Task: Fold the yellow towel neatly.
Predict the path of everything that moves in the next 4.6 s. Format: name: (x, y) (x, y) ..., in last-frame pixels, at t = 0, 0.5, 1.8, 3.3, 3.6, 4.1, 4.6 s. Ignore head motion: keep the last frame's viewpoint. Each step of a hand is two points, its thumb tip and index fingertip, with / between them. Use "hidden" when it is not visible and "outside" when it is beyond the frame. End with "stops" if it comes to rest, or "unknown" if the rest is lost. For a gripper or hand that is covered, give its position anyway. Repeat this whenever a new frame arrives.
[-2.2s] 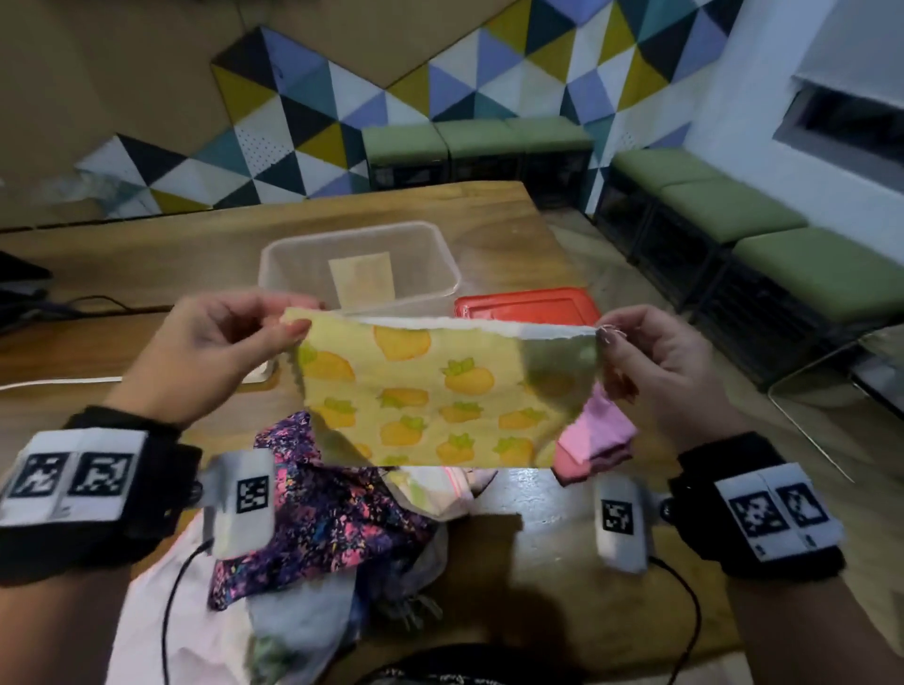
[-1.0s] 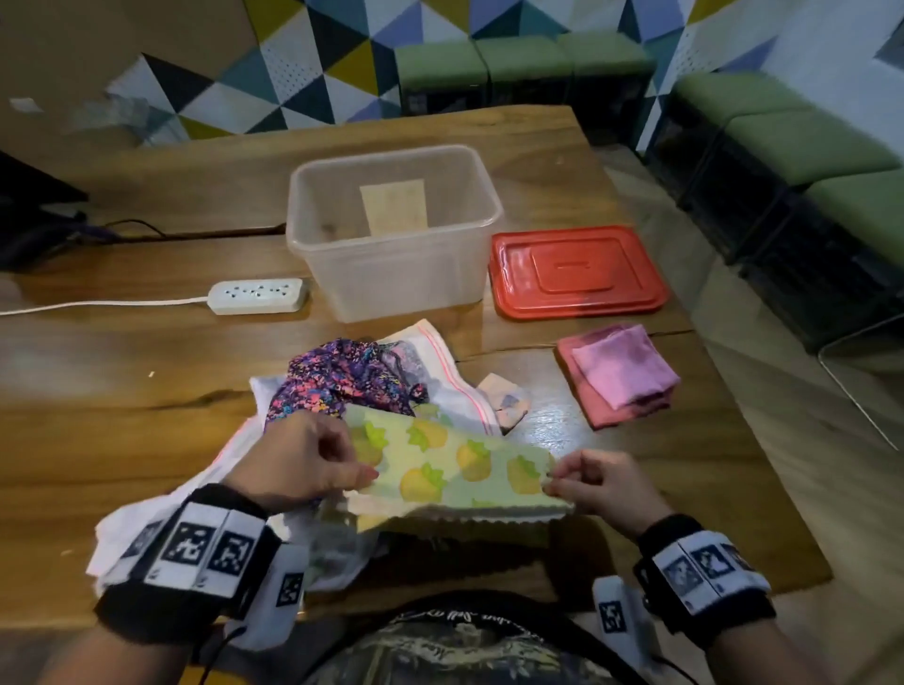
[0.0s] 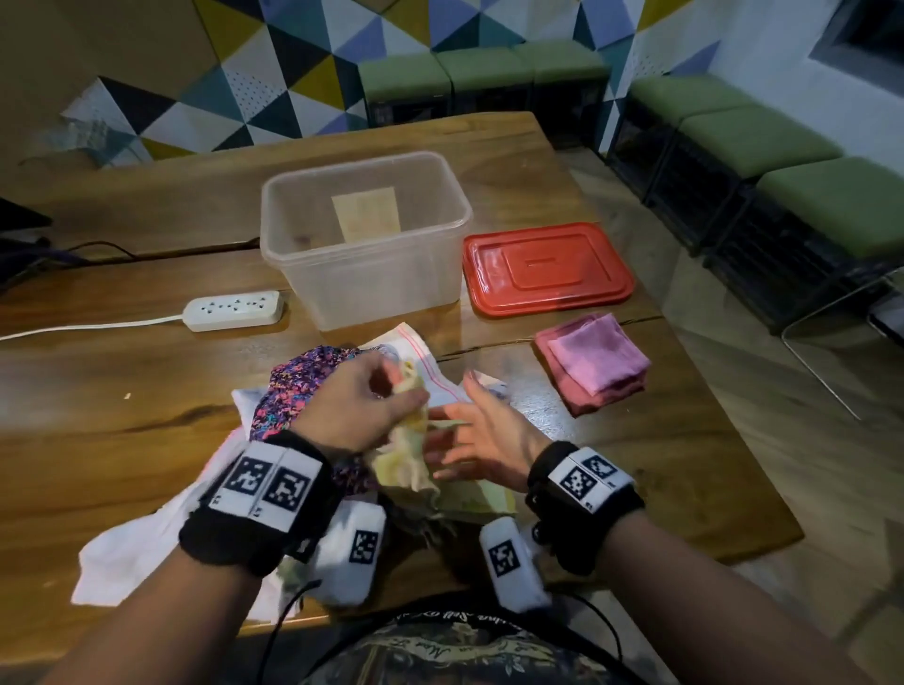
yellow pineapple-print towel: (405, 449) (483, 460) (477, 425) (537, 313) (607, 325) (571, 330) (538, 334)
light pink folded cloth: (597, 353) (597, 353) (597, 353) (599, 330) (689, 272) (615, 294) (599, 327)
left hand: (427, 397)/(408, 388) (453, 428)/(420, 405) (461, 416)/(468, 358) (531, 305)/(512, 316) (586, 341)/(582, 330) (560, 335)/(565, 322) (540, 338)/(545, 348)
right hand: (458, 372)/(418, 417) (492, 458)/(477, 443) (490, 413)/(473, 389) (608, 343)/(590, 330) (707, 290)/(686, 271) (599, 333)/(592, 298) (540, 353)/(545, 322)

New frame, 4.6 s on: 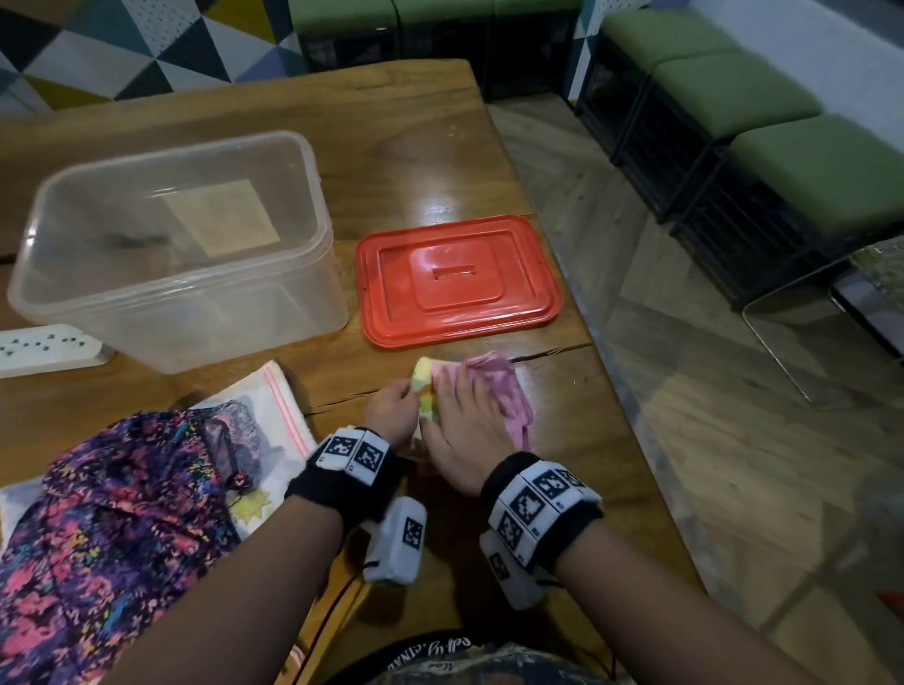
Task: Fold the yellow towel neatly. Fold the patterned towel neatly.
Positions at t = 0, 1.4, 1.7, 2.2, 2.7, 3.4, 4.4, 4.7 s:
yellow pineapple-print towel: (425, 388) (459, 455) (451, 460) stops
purple floral patterned towel: (120, 530) (120, 530) (120, 530) (120, 530) (120, 530) (120, 530) (83, 522) (225, 477)
light pink folded cloth: (492, 391) (491, 414) (494, 415) (486, 394) (490, 411) (475, 435) (400, 487) (400, 487)
left hand: (434, 386)/(443, 395) (452, 448)/(439, 441) (467, 403)/(452, 397) (473, 409)/(425, 376) (463, 419)/(437, 376) (443, 453)/(425, 438) (181, 674)/(191, 544) (70, 508)/(82, 474)
right hand: (425, 415)/(439, 366) (524, 391)/(541, 393) (510, 411)/(533, 410) (518, 377)/(522, 367) (515, 412)/(528, 375) (500, 447)/(529, 413) (194, 565)/(197, 567) (245, 425)/(230, 460)

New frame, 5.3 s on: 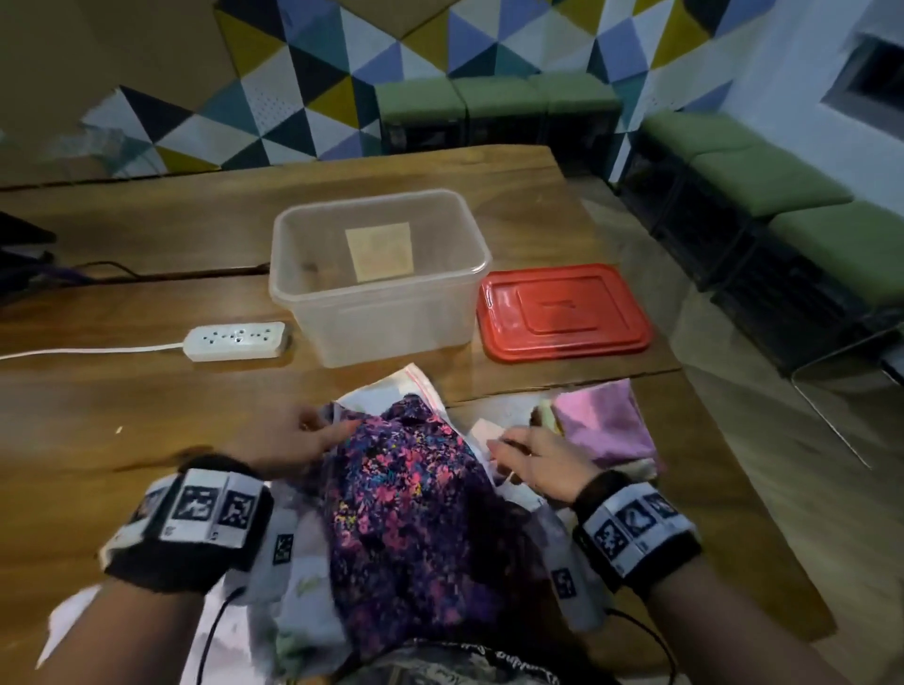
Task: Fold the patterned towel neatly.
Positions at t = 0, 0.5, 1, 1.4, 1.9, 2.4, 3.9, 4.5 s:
purple floral patterned towel: (417, 516) (418, 459) (410, 324) (427, 461) (392, 494) (409, 518) (404, 499) (407, 510)
left hand: (376, 421)/(329, 457) (345, 349)/(347, 351) (253, 316)/(292, 317) (349, 483)/(347, 446) (291, 480)/(297, 468) (385, 427)/(361, 418) (294, 423)/(324, 391) (352, 400)/(350, 387)
right hand: (481, 440)/(489, 467) (491, 366)/(489, 377) (563, 306)/(562, 303) (497, 483)/(515, 493) (518, 529)/(522, 511) (485, 447)/(499, 429) (486, 396)/(480, 384) (477, 398)/(477, 386)

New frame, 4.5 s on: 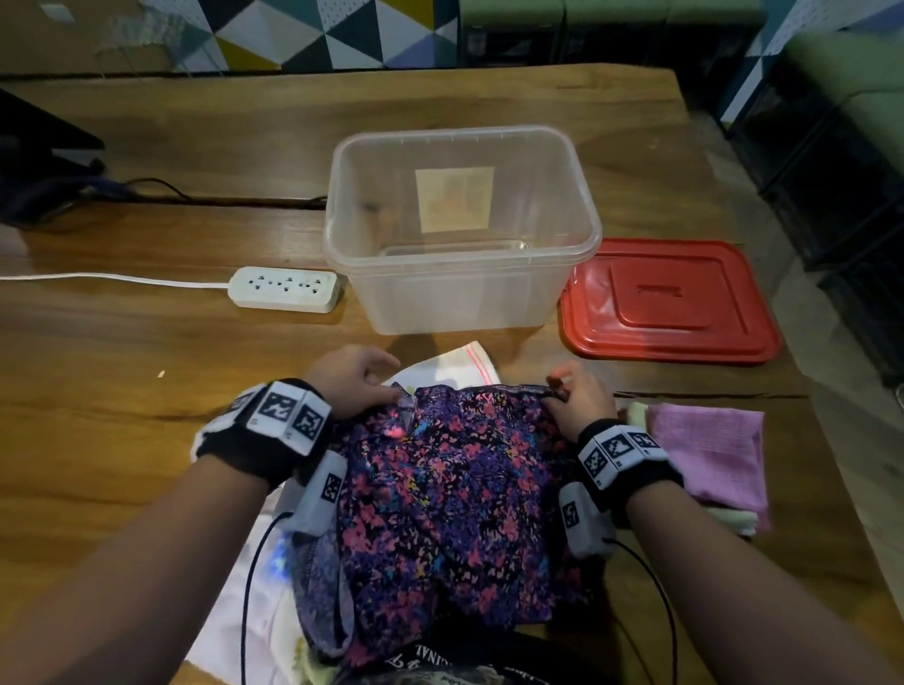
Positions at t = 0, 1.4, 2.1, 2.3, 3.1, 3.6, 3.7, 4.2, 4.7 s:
purple floral patterned towel: (452, 508) (473, 480) (568, 338) (572, 408) (556, 430) (523, 450) (534, 474) (578, 521) (640, 459)
left hand: (407, 388)/(405, 366) (306, 344)/(313, 332) (196, 149)/(189, 121) (213, 217)/(191, 204) (92, 65)/outside (500, 309)/(533, 260) (569, 334)/(591, 264) (515, 325)/(564, 166) (572, 404)/(580, 290)
right hand: (547, 395)/(548, 381) (705, 366)/(718, 376) outside outside outside (611, 304)/(637, 325) (596, 290)/(622, 315) (642, 366)/(691, 336) (808, 306)/(860, 288)

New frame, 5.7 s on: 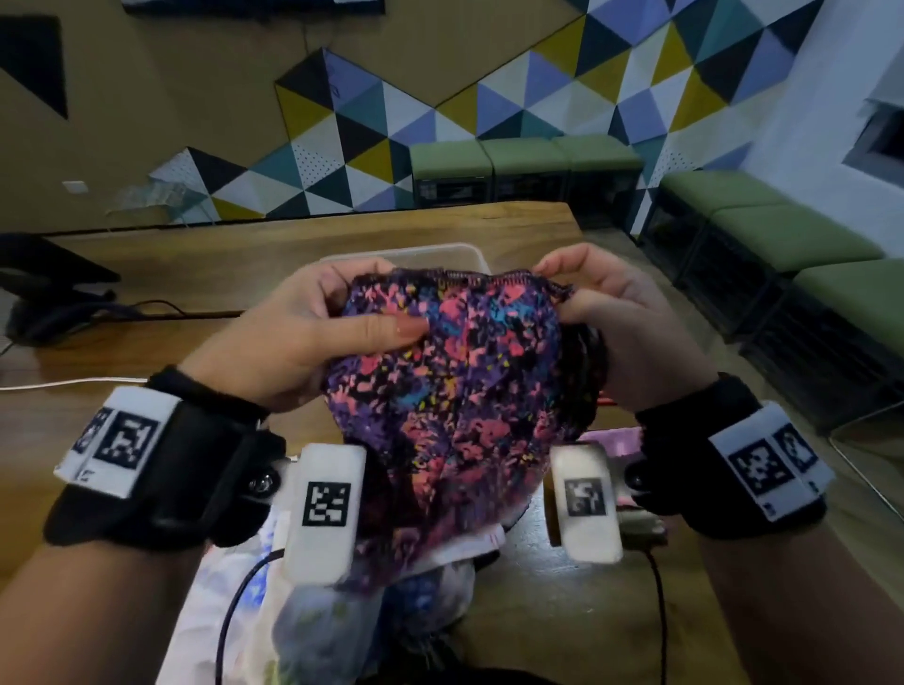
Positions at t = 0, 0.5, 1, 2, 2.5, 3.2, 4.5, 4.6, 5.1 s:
purple floral patterned towel: (455, 403) (408, 490) (415, 506) (438, 440) (361, 536) (331, 543) (411, 494) (417, 481) (418, 528)
left hand: (418, 342)/(434, 316) (369, 407)/(356, 394) (388, 437)/(377, 428) (486, 371)/(498, 341) (283, 498)/(270, 502) (263, 489)/(257, 486) (307, 418)/(333, 410) (306, 411)/(325, 405) (369, 467)/(346, 429)
right hand: (540, 314)/(536, 281) (470, 390)/(452, 378) (504, 436)/(491, 428) (459, 514)/(444, 457) (474, 499)/(477, 499) (391, 479)/(399, 476) (547, 453)/(547, 469) (560, 424)/(549, 436) (482, 417)/(478, 432)

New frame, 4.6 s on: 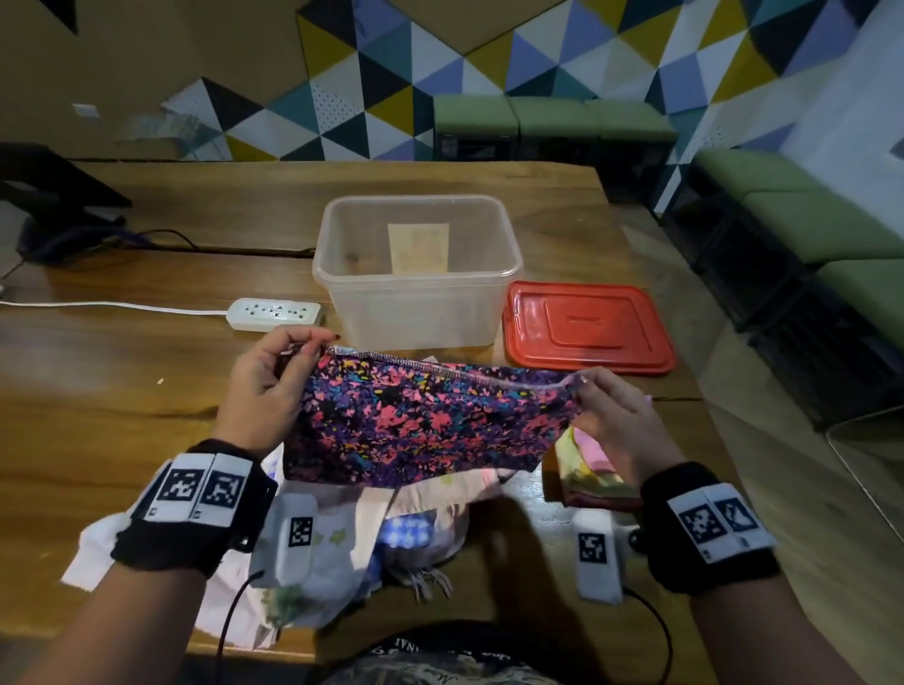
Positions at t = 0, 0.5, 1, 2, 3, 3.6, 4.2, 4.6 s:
yellow pineapple-print towel: (579, 469) (579, 469) (579, 469) (579, 469) (579, 469) (579, 469) (596, 420) (730, 377)
purple floral patterned towel: (424, 421) (419, 468) (460, 390) (451, 454) (438, 432) (437, 425) (515, 441) (610, 449)
light pink folded cloth: (596, 449) (596, 449) (596, 449) (596, 449) (596, 449) (596, 449) (647, 414) (769, 368)
coral red folded cloth: (590, 499) (590, 499) (590, 499) (590, 499) (590, 499) (590, 499) (583, 418) (716, 387)
left hand: (318, 343)/(338, 337) (375, 407)/(355, 369) (481, 347)/(487, 350) (420, 442)/(428, 447) (437, 477)/(418, 485) (456, 429)/(473, 437) (503, 434)/(510, 426) (595, 448)/(603, 450)
right hand: (571, 381)/(559, 391) (491, 368)/(487, 381) (491, 416)/(484, 370) (497, 470)/(485, 457) (464, 491)/(421, 436) (450, 470)/(430, 465) (598, 446)/(595, 400) (728, 412)/(730, 359)

